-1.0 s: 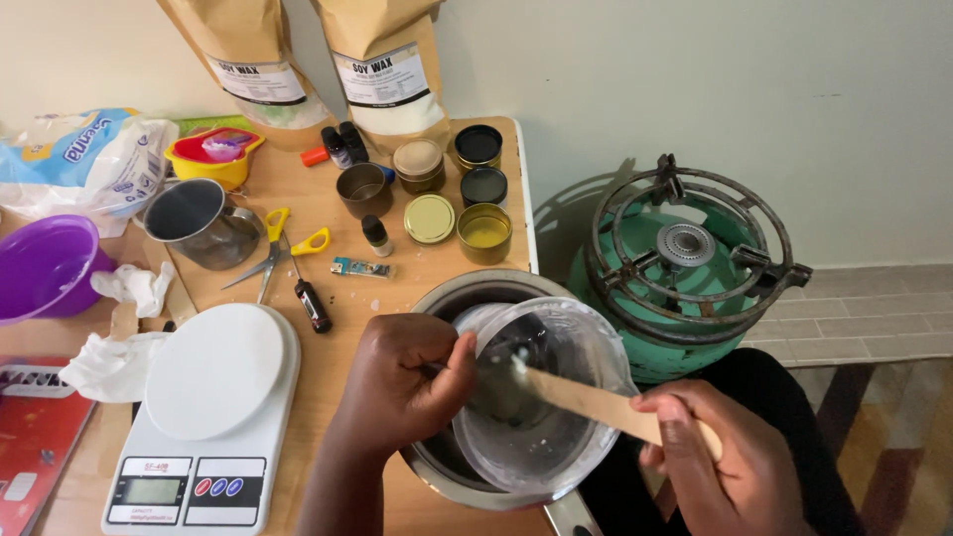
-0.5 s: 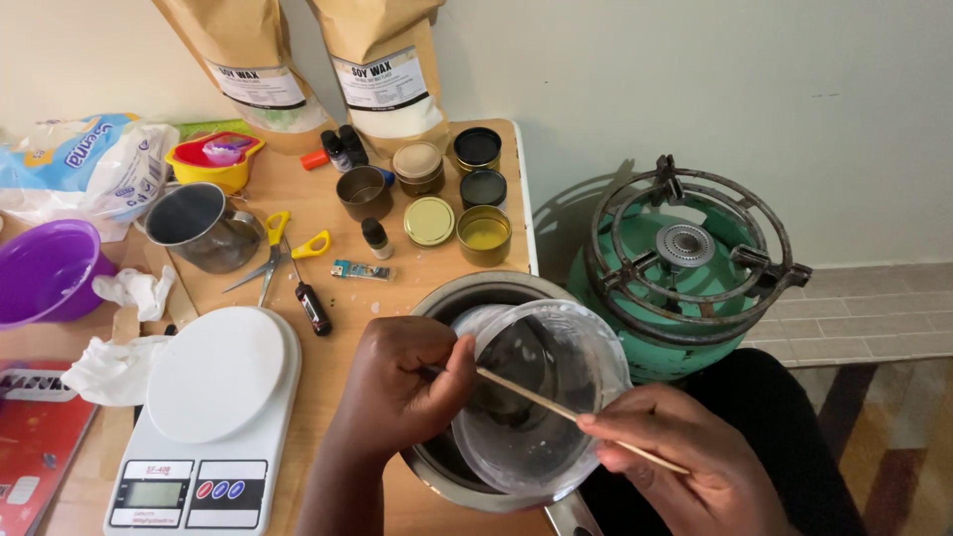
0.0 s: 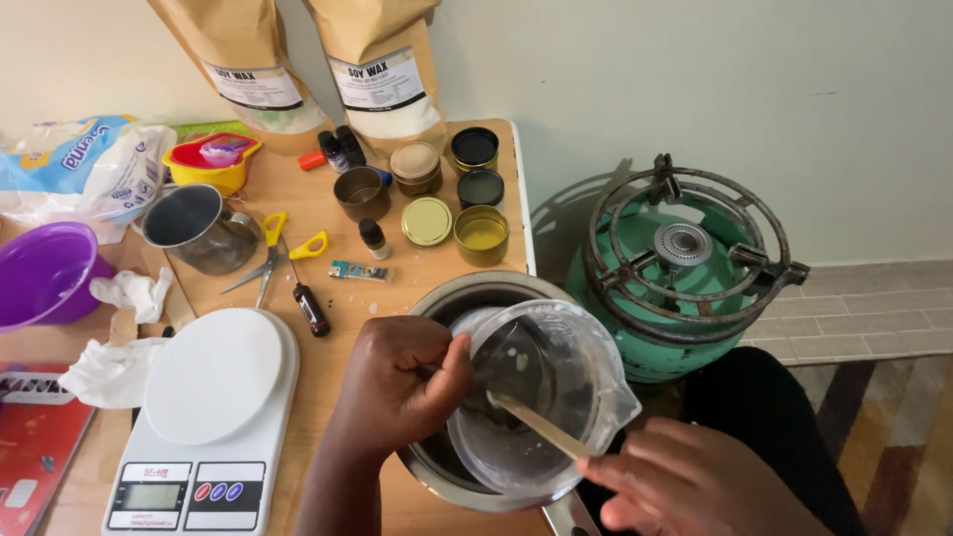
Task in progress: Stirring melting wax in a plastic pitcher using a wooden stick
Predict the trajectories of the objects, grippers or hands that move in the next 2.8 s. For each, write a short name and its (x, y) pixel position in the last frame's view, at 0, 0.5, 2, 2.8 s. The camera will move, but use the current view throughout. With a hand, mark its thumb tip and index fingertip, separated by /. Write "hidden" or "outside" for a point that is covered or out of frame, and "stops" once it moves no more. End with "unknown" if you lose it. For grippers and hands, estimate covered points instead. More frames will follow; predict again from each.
wooden stirring stick: (573, 448) (587, 435) (567, 405) (607, 405)
right hand: (602, 516)/(585, 467) (608, 516)/(588, 466) (655, 423)/(618, 397) (659, 420)/(643, 398)

